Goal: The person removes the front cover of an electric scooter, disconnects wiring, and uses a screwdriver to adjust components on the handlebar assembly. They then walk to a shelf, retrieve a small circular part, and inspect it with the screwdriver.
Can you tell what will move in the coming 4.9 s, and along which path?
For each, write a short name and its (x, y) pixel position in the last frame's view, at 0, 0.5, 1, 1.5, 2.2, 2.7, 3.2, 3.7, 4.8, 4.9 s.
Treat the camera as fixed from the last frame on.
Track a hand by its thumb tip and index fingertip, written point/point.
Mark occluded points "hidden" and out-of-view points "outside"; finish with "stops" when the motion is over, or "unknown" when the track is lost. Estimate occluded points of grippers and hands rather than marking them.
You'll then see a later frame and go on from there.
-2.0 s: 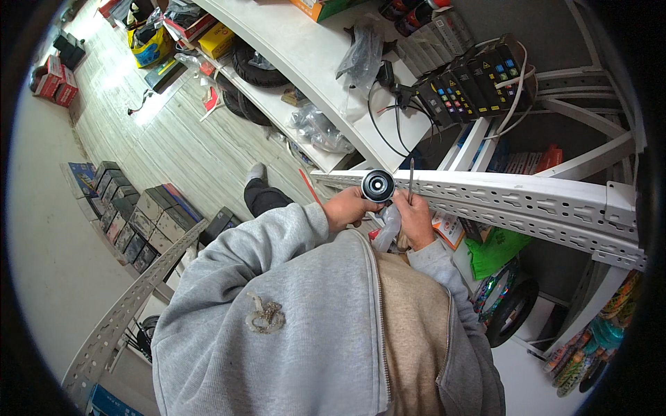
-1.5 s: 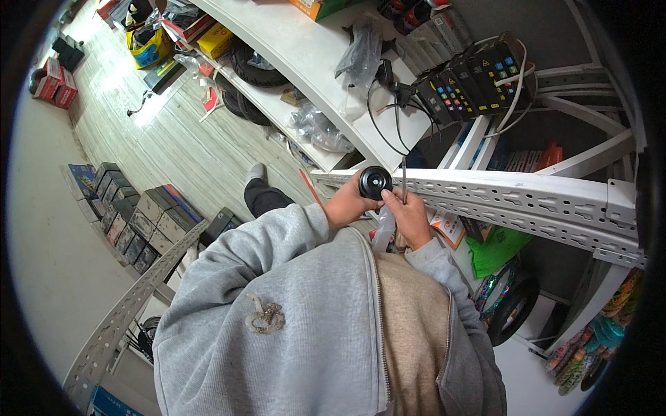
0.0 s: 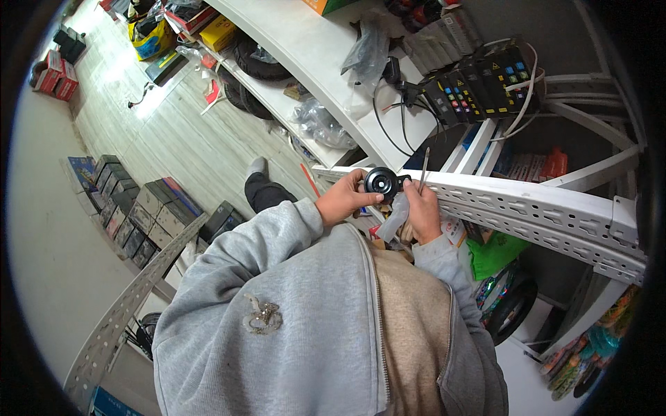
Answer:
round black horn with metal bracket: (381, 184) (369, 173) (351, 128) (345, 121) (340, 125) (341, 124) (340, 121) (339, 122) (328, 119) (329, 120)
screwdriver with brownish handle: (420, 189) (410, 173) (404, 155) (401, 132) (394, 133) (399, 138) (392, 138) (390, 137) (387, 126) (388, 127)
small clear plastic bag: (394, 218) (382, 205) (378, 178) (366, 167) (360, 172) (363, 173) (359, 175) (359, 175) (361, 169) (362, 170)
left hand: (381, 198)/(376, 183) (358, 176)/(363, 172) (326, 142)/(354, 127) (327, 135)/(333, 101) (321, 139)/(328, 109) (322, 132)/(335, 120) (319, 123)/(336, 118) (318, 124)/(334, 119) (317, 136)/(324, 96) (319, 137)/(326, 102)
right hand: (406, 181)/(403, 193) (392, 164)/(392, 180) (395, 129)/(378, 141) (379, 121)/(368, 136) (371, 124)/(361, 140) (377, 128)/(365, 140) (371, 129)/(359, 141) (368, 129)/(357, 140) stops

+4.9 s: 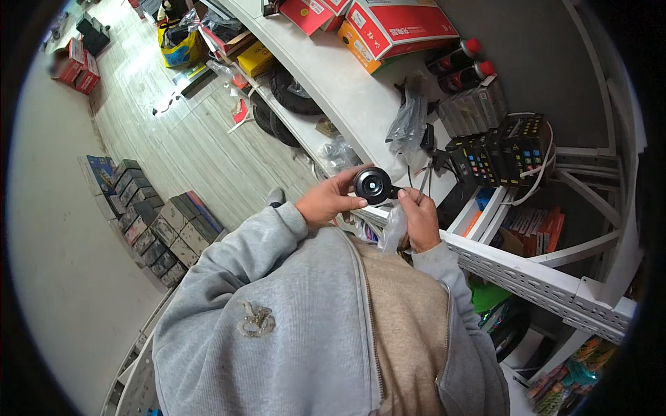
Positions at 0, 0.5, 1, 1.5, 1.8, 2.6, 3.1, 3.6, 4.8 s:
round black horn with metal bracket: (373, 185) (371, 187) (371, 185) (372, 183) (371, 180) (355, 170) (374, 182) (378, 183) (382, 193)
screwdriver with brownish handle: (419, 194) (413, 197) (414, 196) (413, 195) (405, 200) (434, 209) (438, 214) (443, 210) (415, 201)
small clear plastic bag: (394, 229) (391, 228) (391, 227) (391, 226) (388, 227) (404, 191) (411, 199) (416, 193) (408, 183)
left hand: (367, 205)/(372, 168) (368, 199)/(370, 184) (368, 199)/(369, 182) (368, 195)/(371, 180) (363, 187)/(366, 171) (354, 171)/(356, 165) (378, 182)/(373, 175) (382, 184)/(377, 177) (387, 200)/(382, 190)
right hand: (399, 193)/(393, 199) (398, 193)/(395, 205) (397, 192)/(399, 207) (396, 192)/(398, 205) (385, 202)/(384, 208) (431, 191)/(423, 192) (435, 195)/(428, 196) (440, 193)/(433, 193) (398, 192)/(407, 191)

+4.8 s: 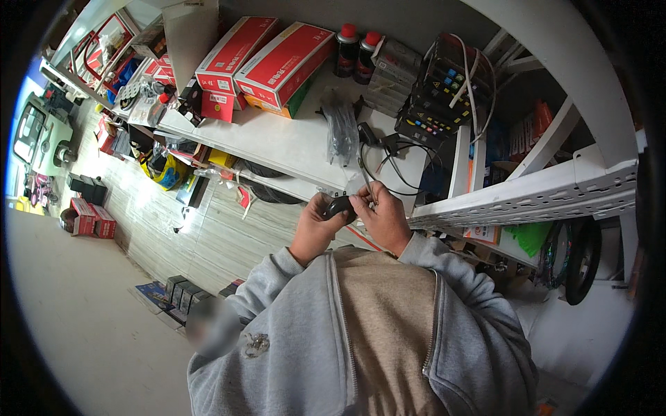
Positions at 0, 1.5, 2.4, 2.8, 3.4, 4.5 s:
round black horn with metal bracket: (339, 209) (363, 228) (420, 260) (438, 270) (457, 271) hidden
screwdriver with brownish handle: (373, 199) (387, 210) (422, 248) (447, 266) (461, 274) (491, 190)
left hand: (346, 213)/(340, 206) (359, 236)/(355, 227) (402, 259)/(398, 257) (432, 259)/(427, 256) (455, 260)/(455, 261) (469, 241)/(468, 238)
right hand: (349, 201)/(363, 195) (372, 216)/(376, 226) (419, 254)/(417, 257) (438, 277)/(447, 267) (452, 282)/(464, 262) (492, 198)/(494, 193)

